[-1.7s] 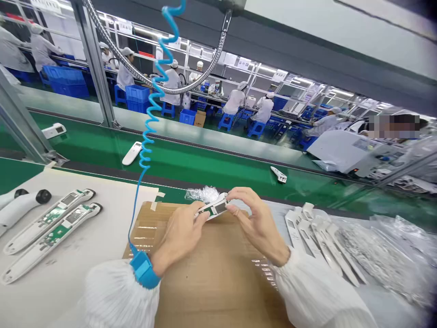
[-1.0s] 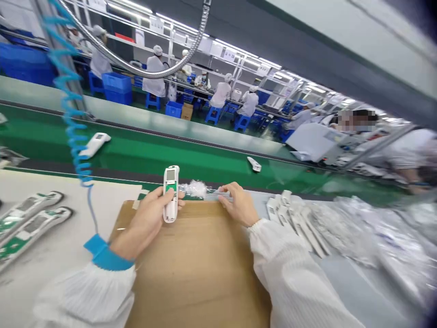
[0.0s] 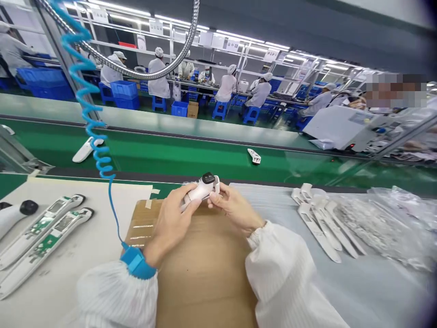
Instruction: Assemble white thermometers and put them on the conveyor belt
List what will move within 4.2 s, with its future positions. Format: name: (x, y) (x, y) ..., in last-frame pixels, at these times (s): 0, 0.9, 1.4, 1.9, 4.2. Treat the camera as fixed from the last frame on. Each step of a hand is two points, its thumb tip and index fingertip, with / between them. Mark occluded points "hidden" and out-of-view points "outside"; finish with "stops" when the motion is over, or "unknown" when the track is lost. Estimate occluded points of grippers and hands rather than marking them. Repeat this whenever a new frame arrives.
white thermometer body: (200, 191) (220, 207) (209, 198) (145, 153) (52, 144)
white thermometer body: (49, 246) (49, 246) (49, 246) hidden (102, 217)
white plastic thermometer cover: (216, 187) (214, 211) (204, 204) (145, 153) hidden
left hand: (197, 199)/(197, 186) (214, 219)/(204, 211) (208, 206)/(204, 196) (148, 158)/(144, 159) unknown
right hand: (208, 192)/(204, 190) (230, 181)/(218, 192) (215, 188)/(204, 193) (210, 194)/(207, 193) (136, 193)/(131, 190)

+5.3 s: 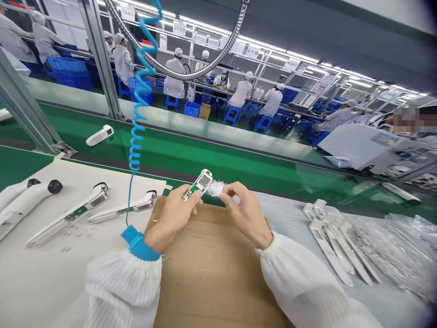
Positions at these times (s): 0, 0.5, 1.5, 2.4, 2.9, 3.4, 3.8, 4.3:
white thermometer body: (198, 186) (203, 187) (208, 189) (231, 192) (240, 204) (241, 197) (241, 198) (164, 148)
white plastic thermometer cover: hidden hidden (322, 235) (226, 195) (223, 206) (220, 200) (218, 201) (161, 148)
left hand: (201, 192)/(200, 202) (198, 197)/(197, 199) (204, 192)/(199, 202) (215, 201)/(213, 192) (220, 213)/(213, 204) (218, 203)/(211, 185) (222, 206)/(220, 192) (163, 154)/(159, 153)
right hand: (221, 194)/(220, 200) (214, 184)/(212, 195) (322, 209)/(318, 208) (223, 197)/(219, 188) (238, 185)/(221, 190) (234, 189)/(218, 191) (227, 193)/(212, 194) (220, 194)/(214, 193)

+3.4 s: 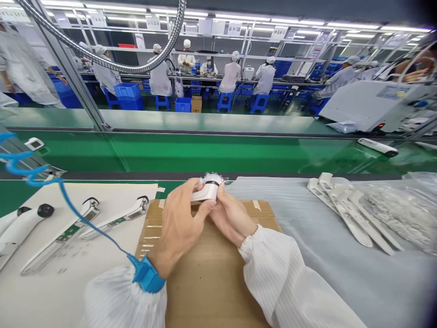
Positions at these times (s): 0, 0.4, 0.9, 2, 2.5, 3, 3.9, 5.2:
white thermometer body: (206, 191) (202, 193) (144, 151) (90, 155) stops
white thermometer body: (115, 220) (115, 220) (115, 220) (199, 192) (189, 190) (183, 189) (189, 197) (223, 210)
white plastic thermometer cover: (207, 194) (204, 196) (146, 151) hidden hidden hidden hidden hidden
white plastic thermometer cover: hidden hidden hidden hidden hidden hidden (347, 189) (224, 211)
left hand: (206, 197)/(198, 179) (210, 200)/(207, 185) (149, 156)/(146, 156) (206, 201)/(204, 188) (192, 193)/(194, 191) (192, 189)/(190, 192) (188, 183)/(197, 193) (221, 220)/(209, 217)
right hand: (218, 179)/(203, 185) (210, 185)/(198, 189) (209, 186)/(205, 187) (228, 181)/(226, 181) (214, 191)/(214, 197) (298, 176)/(284, 171) (349, 151)/(352, 153) (240, 175)/(226, 193)

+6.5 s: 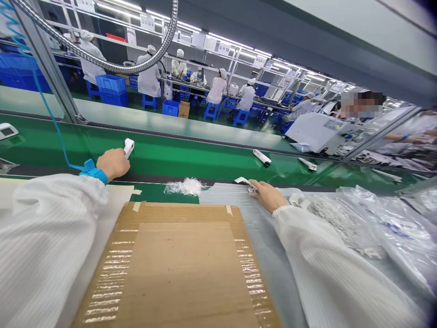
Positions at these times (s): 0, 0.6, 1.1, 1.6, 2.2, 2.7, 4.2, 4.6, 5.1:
white thermometer body: (128, 149) outside stops
white thermometer body: (16, 232) (16, 232) (14, 225) (65, 211) (134, 206) (128, 204) (92, 208) (96, 197) (156, 207)
white plastic thermometer cover: (247, 184) (203, 220) (199, 224) (197, 225) (197, 225) (197, 225) (197, 225) (185, 216) (187, 207)
small white button piece: hidden (198, 220) (194, 222) (198, 209) (197, 219) (193, 211) hidden hidden hidden
left hand: (128, 162)/(123, 158) (168, 210)/(167, 202) (35, 223)/(24, 226) (138, 184)/(136, 194) (169, 197)/(164, 209) (166, 194)/(163, 206) (153, 187)/(157, 186) (142, 180)/(157, 190) (182, 208)/(182, 195)
right hand: (251, 193)/(247, 183) (204, 213)/(208, 195) (200, 223)/(194, 216) (200, 213)/(197, 205) (201, 218)/(192, 216) (194, 210)/(191, 208) (199, 187)/(197, 190) (182, 185)/(183, 187) (185, 202)/(182, 195)

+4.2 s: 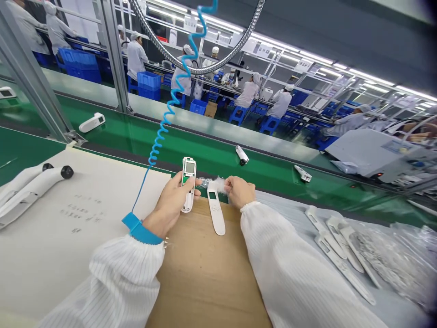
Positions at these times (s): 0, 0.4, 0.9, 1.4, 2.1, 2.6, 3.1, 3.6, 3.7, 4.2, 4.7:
white thermometer body: (188, 183) (192, 175) (234, 195) (252, 207) (232, 196) (196, 136) (123, 117) stops
white thermometer body: (242, 155) (242, 155) (242, 155) (242, 155) (242, 155) (242, 155) (237, 171) (232, 192) (218, 200) stops
white plastic thermometer cover: (216, 210) (218, 212) (226, 203) (232, 213) (213, 203) (181, 142) hidden hidden hidden hidden hidden
left hand: (197, 178)/(198, 178) (189, 169)/(197, 182) (221, 203)/(220, 191) (235, 220)/(219, 215) (209, 201)/(207, 193) (186, 137)/(182, 138) unknown
right hand: (231, 188)/(229, 190) (218, 182)/(217, 184) (228, 198)/(221, 191) (256, 186)/(240, 199) (239, 190)/(225, 191) (229, 195)/(220, 197) (231, 197)/(225, 199) (225, 195)/(218, 195) (227, 196)/(219, 201) (229, 197)/(227, 192) (226, 200)/(220, 206)

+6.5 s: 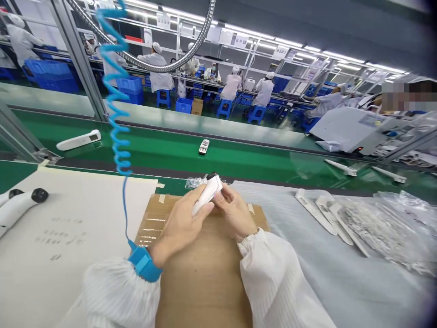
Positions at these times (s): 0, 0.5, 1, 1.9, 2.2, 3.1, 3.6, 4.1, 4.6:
white thermometer body: (207, 195) (217, 202) (212, 199) (106, 139) stops
white thermometer body: (204, 146) (204, 146) (204, 146) (183, 141) (189, 145) (196, 199) (172, 192) (192, 194) (204, 194)
white plastic thermometer cover: (216, 196) (215, 205) (210, 204) hidden hidden hidden hidden hidden hidden
white plastic thermometer cover: hidden hidden hidden hidden hidden (317, 214) (317, 214) (279, 208) (216, 199)
left hand: (211, 203)/(212, 187) (215, 214)/(206, 206) (211, 209)/(207, 197) (189, 145)/(183, 145) (195, 148)/(186, 133) (199, 205)/(202, 191) (184, 184)/(181, 181) (200, 188)/(200, 190) (203, 200)/(205, 187)
right hand: (221, 186)/(210, 181) (231, 182)/(215, 191) (220, 186)/(207, 194) (210, 195)/(209, 193) (218, 191)/(215, 187) (207, 195)/(204, 201) (250, 185)/(248, 183) unknown

